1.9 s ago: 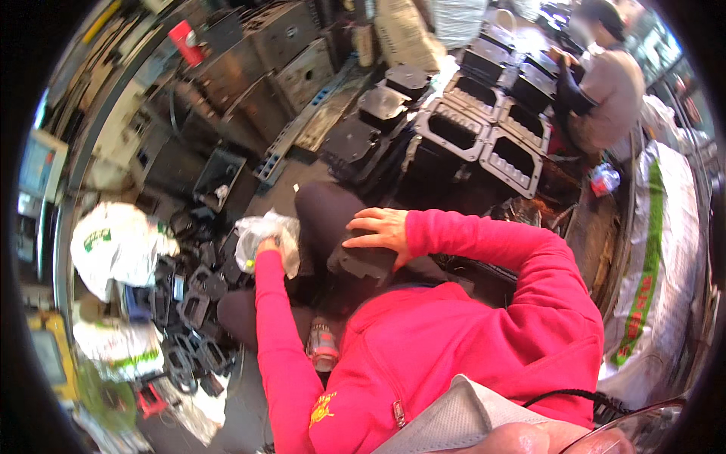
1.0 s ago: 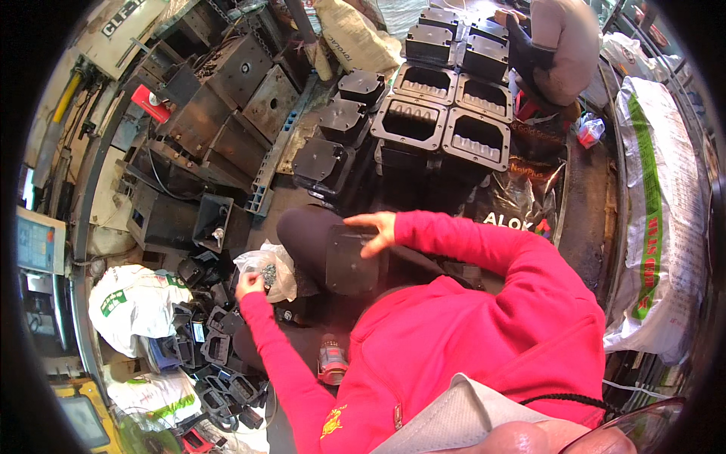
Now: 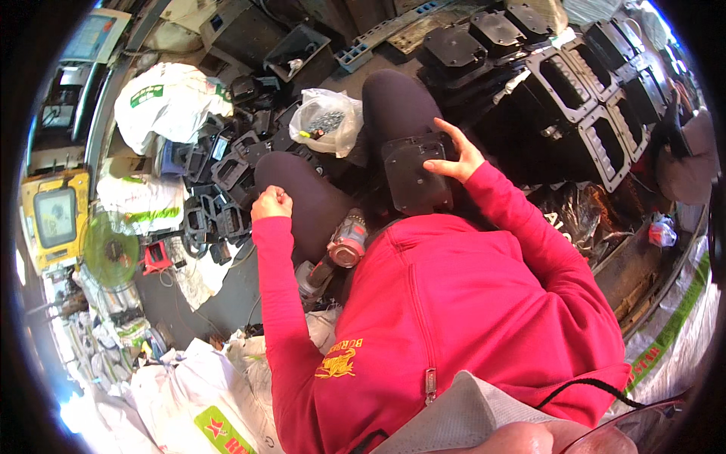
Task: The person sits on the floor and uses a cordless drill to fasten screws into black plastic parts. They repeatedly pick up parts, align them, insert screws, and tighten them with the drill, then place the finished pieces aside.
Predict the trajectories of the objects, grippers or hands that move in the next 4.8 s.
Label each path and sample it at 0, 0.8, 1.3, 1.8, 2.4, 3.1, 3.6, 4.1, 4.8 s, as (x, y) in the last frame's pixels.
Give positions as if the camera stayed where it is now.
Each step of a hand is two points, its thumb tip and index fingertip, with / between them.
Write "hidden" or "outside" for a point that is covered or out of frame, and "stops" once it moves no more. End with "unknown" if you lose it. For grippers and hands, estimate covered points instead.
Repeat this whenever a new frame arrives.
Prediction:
grey and red cordless drill: (346, 241) (346, 241) (346, 241) (345, 243) (365, 211) (373, 201) (390, 191) (386, 182) (312, 154)
left hand: (287, 193)/(281, 188) (424, 148)/(425, 145) (417, 150)/(418, 144) (346, 262)/(328, 228) (378, 237)/(358, 171) (376, 228)/(366, 169) (383, 225)/(386, 157) (383, 220)/(384, 171) (336, 183)/(329, 160)
right hand: (427, 167)/(436, 122) (422, 172)/(425, 128) (423, 168)/(428, 135) (420, 171)/(424, 148) (417, 175)/(422, 153) (419, 177)/(422, 155) (418, 178)/(421, 152) (419, 183)/(420, 152) (425, 178)/(426, 146)

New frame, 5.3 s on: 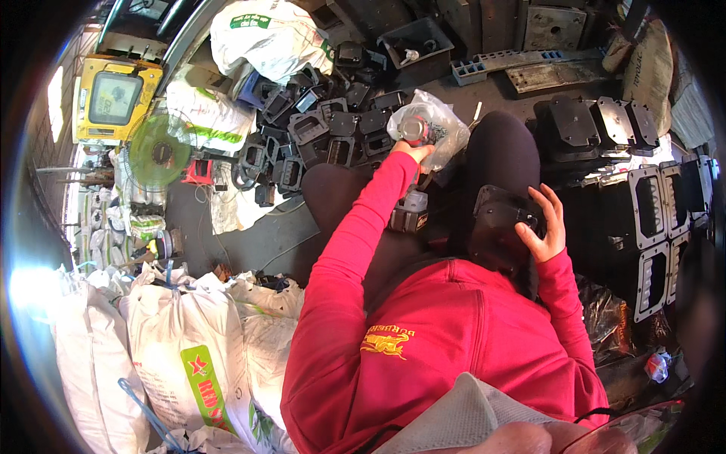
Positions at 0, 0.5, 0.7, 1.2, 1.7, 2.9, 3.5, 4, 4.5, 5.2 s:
grey and red cordless drill: (415, 134) (361, 158) (360, 203) (382, 232) (385, 236) (451, 238) (444, 223) (430, 261) (451, 255) (452, 247)
black plastic housing: (501, 227) (472, 242) (472, 242) (472, 242) (472, 242) hidden hidden (498, 235) stops
left hand: (433, 149)/(422, 145) (376, 175)/(378, 161) (365, 232)/(376, 198) (393, 265)/(395, 238) (396, 272)/(393, 230) (440, 288)/(446, 220) (422, 275)/(442, 211) (437, 243)/(441, 231) (451, 270)/(459, 222) (438, 266)/(460, 234)
right hand: (515, 229)/(534, 192) (530, 188)/(528, 156) (494, 178)/(473, 155) (489, 197)/(472, 184) (497, 189)/(482, 187) (545, 181)/(527, 174) (528, 200)/(528, 200) (508, 201)/(516, 213) (505, 204)/(511, 214) (502, 205)/(508, 215)

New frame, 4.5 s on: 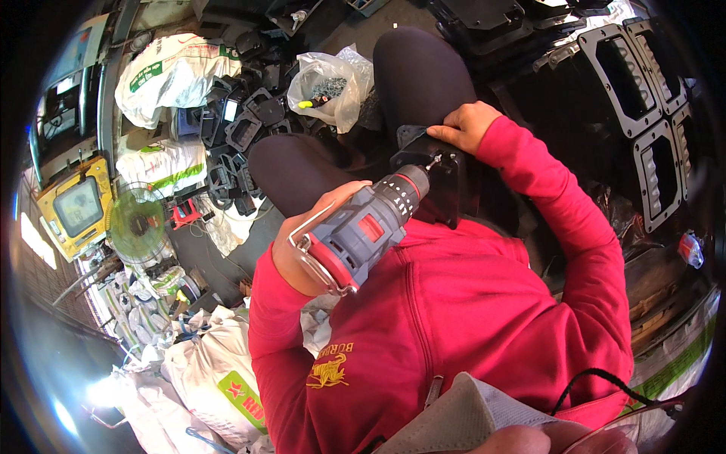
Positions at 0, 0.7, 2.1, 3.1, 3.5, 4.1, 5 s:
grey and red cordless drill: (361, 232) (363, 221) (343, 255) (309, 277) (325, 281) (306, 273) (339, 253)
black plastic housing: (436, 176) (435, 177) (384, 265) (384, 265) (384, 265) (422, 193) (456, 198)
left hand: (371, 246)/(364, 187) (361, 242)/(368, 201) (339, 265)/(350, 206) (346, 301)/(317, 247) (348, 310)/(333, 248) (342, 293)/(308, 243) (357, 280)/(345, 214)
right hand: (430, 133)/(448, 137) (427, 136)/(445, 141) (472, 94)/(403, 112) (429, 172)/(412, 158) (423, 179)/(409, 165) (447, 187)/(476, 122) (467, 190)/(463, 112)

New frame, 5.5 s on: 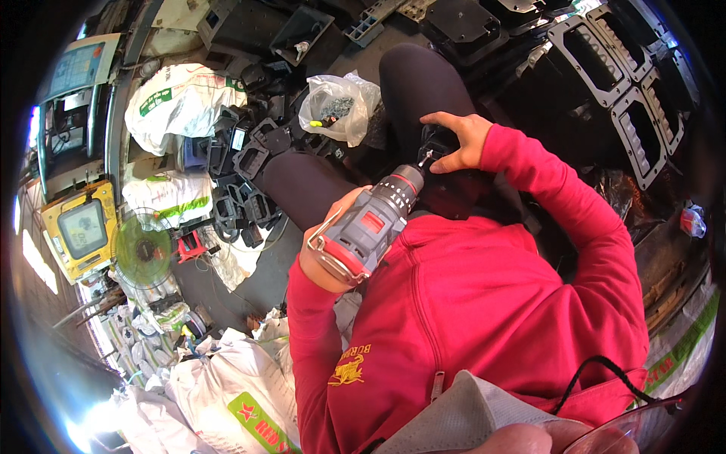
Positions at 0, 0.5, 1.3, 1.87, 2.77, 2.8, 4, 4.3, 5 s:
grey and red cordless drill: (366, 228) (369, 219) (368, 211) (328, 185) (278, 163) (274, 168) (311, 224) (314, 223) (324, 223)
black plastic housing: (450, 168) (446, 174) (441, 171) (437, 175) (405, 209) stops
left hand: (383, 251)/(368, 195) (381, 239)/(371, 189) (390, 231)/(377, 188) (353, 211)/(348, 189) (295, 167)/(295, 160) (292, 175)/(292, 164) (337, 257)/(331, 230) (342, 257)/(335, 230) (350, 256)/(338, 226)
right hand: (438, 168)/(427, 122) (434, 174)/(420, 141) (430, 176)/(419, 149) (433, 169)/(420, 141) (398, 103)/(385, 78) (392, 100)/(380, 81) (415, 103)/(373, 121) (411, 112)/(376, 124) (421, 128)/(403, 129)

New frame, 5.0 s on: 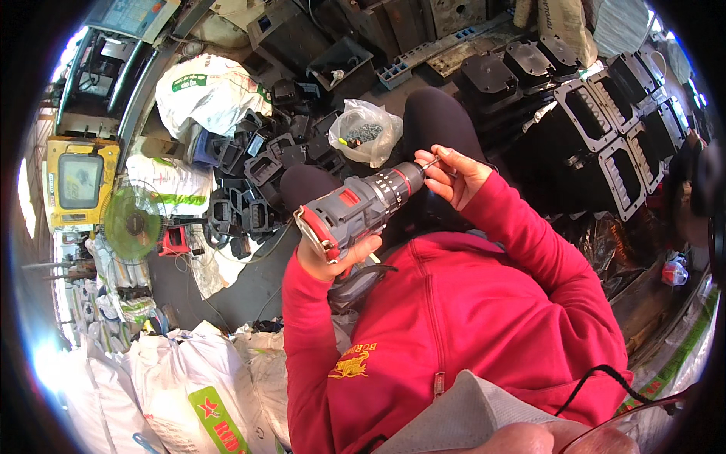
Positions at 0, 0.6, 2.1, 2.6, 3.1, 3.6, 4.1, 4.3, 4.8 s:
grey and red cordless drill: (355, 210) (368, 219) (388, 218) (396, 213) (398, 239) (409, 221) (400, 218) (407, 220) (399, 223)
black plastic housing: (437, 210) (437, 210) (458, 194) (461, 193) (463, 193) (461, 192) (460, 194) (459, 194) (465, 195)
left hand: (373, 244)/(365, 217) (388, 246)/(379, 186) (401, 244)/(396, 185) (404, 242)/(403, 182) (386, 258)/(392, 207) (410, 260)/(414, 183) (427, 236)/(416, 186) (420, 231)/(409, 187) (396, 251)/(400, 189)
right hand: (449, 149)/(433, 148) (448, 151)/(434, 149) (446, 153)/(459, 158) (450, 166)/(453, 180) (451, 170)/(456, 182) (453, 171)/(456, 181) (451, 174)/(453, 185) (451, 174)/(453, 185) (454, 167)/(455, 176)

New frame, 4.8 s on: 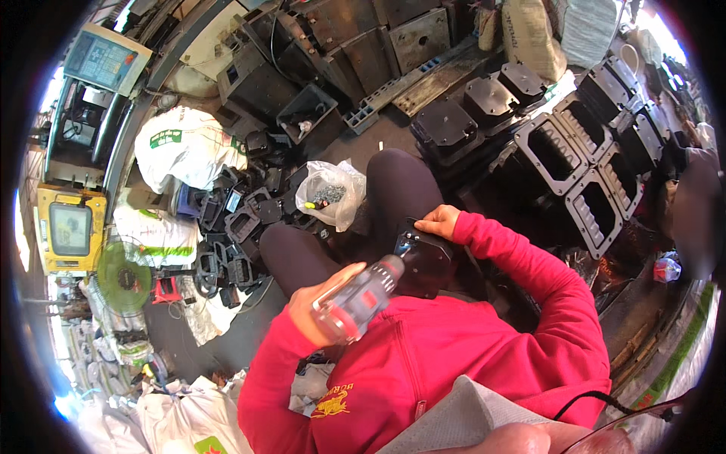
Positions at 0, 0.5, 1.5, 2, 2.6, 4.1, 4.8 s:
grey and red cordless drill: (357, 301) (344, 308) stops
black plastic housing: (425, 259) (391, 217) hidden hidden hidden hidden hidden
black plastic housing: (592, 212) (592, 212) (592, 212) (592, 212) (590, 215) (410, 213) (388, 182)
left hand: (357, 326)/(355, 270) (329, 305)/(322, 274) (197, 261)/(199, 265) (295, 235)/(285, 222) (284, 236)/(277, 225) (399, 270)/(399, 262) (397, 224)/(390, 220)
right hand: (416, 225)/(419, 232) (393, 183)/(378, 190) (416, 194)/(408, 201) (484, 152)/(477, 150) (587, 209)/(598, 197) (447, 197)/(418, 199) (437, 164)/(401, 157)

